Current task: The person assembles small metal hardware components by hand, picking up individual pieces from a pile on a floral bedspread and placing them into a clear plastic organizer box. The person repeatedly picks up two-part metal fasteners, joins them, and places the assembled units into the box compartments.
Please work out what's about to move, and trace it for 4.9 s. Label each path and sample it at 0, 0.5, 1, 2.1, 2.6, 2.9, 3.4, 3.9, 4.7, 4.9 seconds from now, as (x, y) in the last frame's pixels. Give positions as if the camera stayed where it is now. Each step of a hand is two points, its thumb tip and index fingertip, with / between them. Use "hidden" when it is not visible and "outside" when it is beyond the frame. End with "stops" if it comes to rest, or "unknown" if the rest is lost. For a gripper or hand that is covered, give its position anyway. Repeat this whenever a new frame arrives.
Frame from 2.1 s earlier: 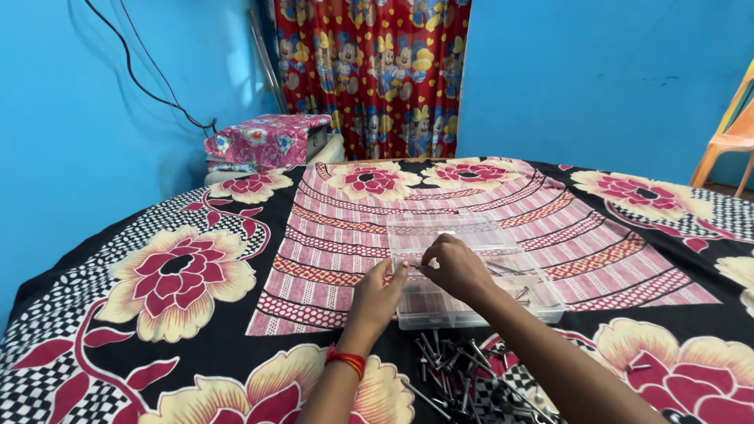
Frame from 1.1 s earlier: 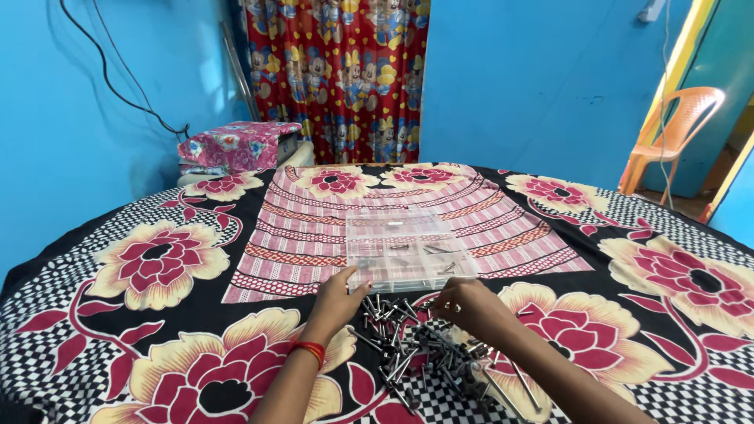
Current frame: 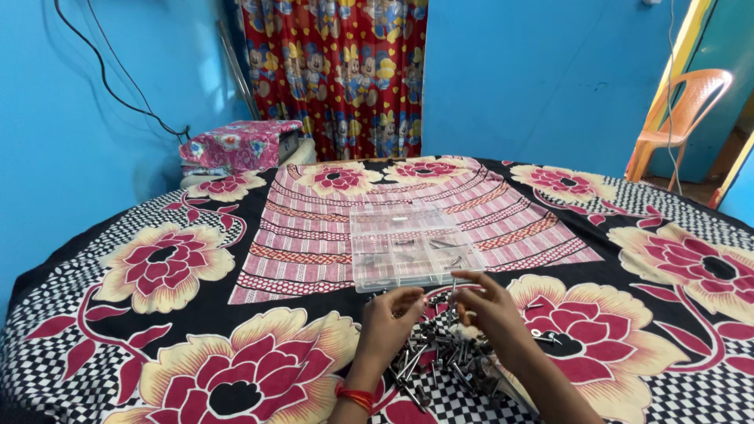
long silver bolt: (454, 286) (432, 303) (434, 300) (441, 305) (441, 314) (444, 308) (434, 298) stops
left hand: (423, 302)/(421, 292) (437, 322)/(434, 305) (417, 307)/(421, 300) (432, 314)/(428, 312) (444, 325)/(441, 317) (442, 320)/(440, 310) (416, 299)/(417, 296) (415, 291)/(416, 314) (415, 302)/(418, 302) (414, 301)/(417, 298)
right hand: (455, 296)/(453, 278) (450, 300)/(451, 297) (452, 299)/(450, 300) (457, 298)/(456, 278) (447, 319)/(444, 293) (450, 308)/(453, 294) (455, 298)/(451, 293) stops

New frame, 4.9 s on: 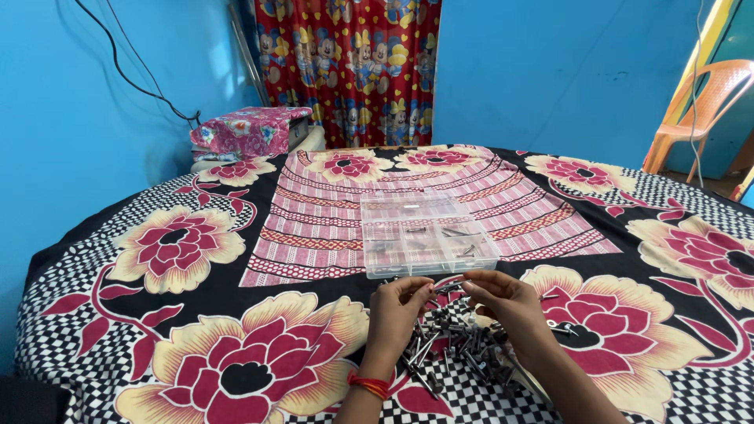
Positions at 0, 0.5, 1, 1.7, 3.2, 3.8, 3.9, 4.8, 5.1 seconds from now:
long silver bolt: (448, 287) (448, 285) (451, 290) (438, 240) hidden hidden hidden hidden hidden
short silver bolt: hidden hidden hidden hidden hidden (457, 266) (452, 274) (454, 288) (455, 290)
left hand: (430, 286)/(433, 283) (431, 292)/(431, 279) (453, 307)/(453, 292) (426, 237)/(425, 246) (404, 256)/(382, 235) (452, 275)/(450, 258) (449, 281)/(449, 268) (444, 288)/(445, 284) (445, 285)/(445, 290)
right hand: (468, 288)/(465, 279) (469, 284)/(466, 273) (458, 292)/(451, 283) (454, 239)/(447, 234) (497, 285)/(495, 281) (464, 270)/(466, 268) (459, 276)/(459, 272) (460, 295)/(453, 284) (461, 296)/(453, 284)

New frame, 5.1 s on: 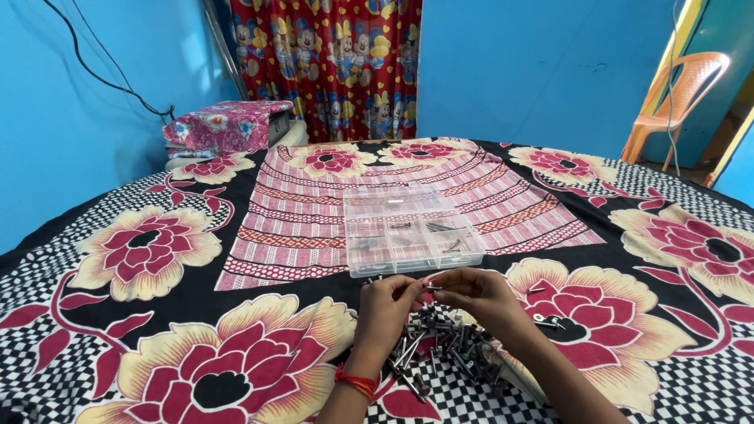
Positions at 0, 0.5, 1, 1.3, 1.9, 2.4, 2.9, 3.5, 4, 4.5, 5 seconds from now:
short silver bolt: (432, 289) (434, 285) (438, 286) (433, 279) (428, 282) (432, 281) (455, 255) (453, 234) (457, 248) stops
left hand: (423, 283)/(422, 289) (434, 297)/(432, 282) (439, 298)/(437, 289) (428, 285)/(428, 281) (421, 274)/(421, 286) (424, 285)/(423, 278) (402, 248)/(403, 246) (385, 251)/(370, 232) (419, 274)/(413, 256) (428, 335)/(415, 305) (462, 348)/(447, 304)
right hand: (439, 295)/(431, 282) (440, 289)/(435, 272) (436, 294)/(433, 275) (442, 281)/(437, 279) (441, 282)/(431, 278) (439, 285)/(430, 275) (448, 265)/(452, 261) (456, 238)/(462, 236) (522, 278)/(517, 272) (546, 322)/(538, 310) (535, 325)/(525, 311)

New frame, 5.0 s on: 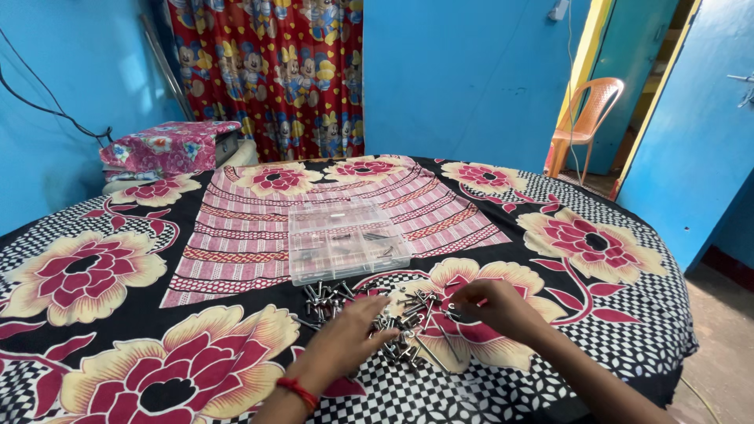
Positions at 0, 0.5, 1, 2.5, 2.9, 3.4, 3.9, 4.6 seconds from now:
small metal nut: (452, 305) (447, 314) hidden (376, 274) (376, 280) (377, 288) stops
left hand: (396, 335)/(385, 299) (390, 341)/(386, 319) (408, 367)/(412, 349) (371, 277)/(380, 284) (375, 286)/(377, 283) (377, 295)/(374, 287) (373, 290)/(377, 282) (368, 288)/(371, 280)
right hand: (460, 312)/(453, 301) (456, 325)/(443, 310) (444, 347)/(440, 343) (381, 275)/(379, 271) (383, 288)/(380, 279) (384, 292)/(382, 283) (379, 290)/(372, 282) (381, 288)/(376, 280)

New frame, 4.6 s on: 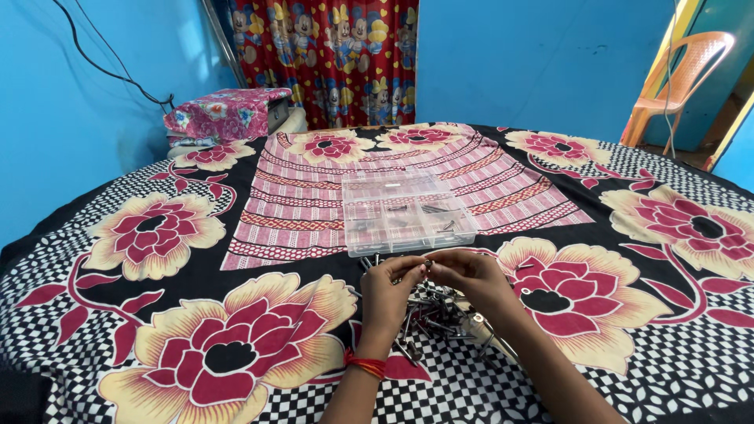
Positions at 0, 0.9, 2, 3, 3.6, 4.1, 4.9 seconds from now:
short dark bolt: (428, 265) (433, 267) (427, 261) (430, 268) (429, 261) (428, 265) (371, 223)
small metal nut: (425, 266) (431, 269) (425, 261) hidden (427, 261) (426, 266) (372, 224)
left hand: (421, 268)/(424, 260) (435, 280)/(432, 265) (419, 259)/(424, 260) (431, 273)/(435, 254) (425, 259)/(422, 263) (429, 271)/(428, 256) (368, 227)/(348, 210)
right hand: (435, 269)/(428, 260) (439, 276)/(436, 260) (441, 264)/(431, 256) (439, 273)/(429, 263) (439, 266)/(429, 258) (434, 275)/(428, 261) (375, 225)/(376, 218)

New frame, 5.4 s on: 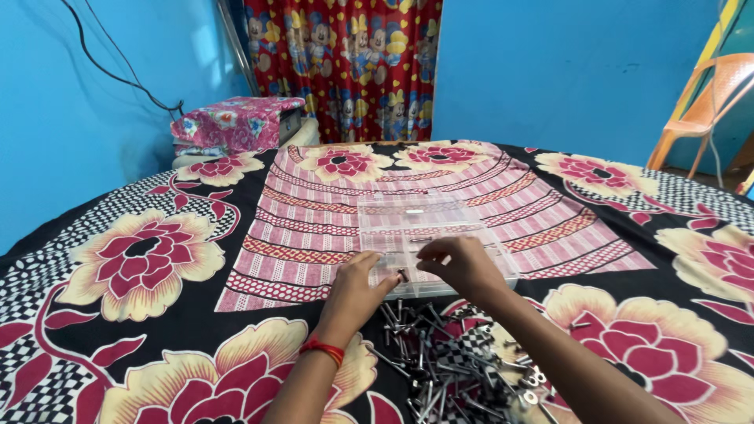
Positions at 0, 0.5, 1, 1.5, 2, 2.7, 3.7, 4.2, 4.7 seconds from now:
slim steel bolt: hidden hidden (428, 318) (432, 315) (425, 307) (429, 317) (450, 320) (439, 324) (448, 327)
left hand: (395, 279)/(377, 256) (420, 295)/(405, 276) (418, 317)/(420, 308) (424, 309)/(427, 300) (422, 303)/(425, 294) (426, 309)/(428, 298) (442, 319)/(439, 310) (431, 322)/(431, 314) (439, 332)/(437, 324)
right hand: (420, 266)/(421, 256) (525, 340)/(518, 332) (552, 379)/(537, 365) (547, 363)/(536, 355) (440, 322)/(436, 315) (445, 338)/(462, 324) (491, 325)/(486, 317) (542, 363)/(536, 363) (535, 361)/(529, 360)

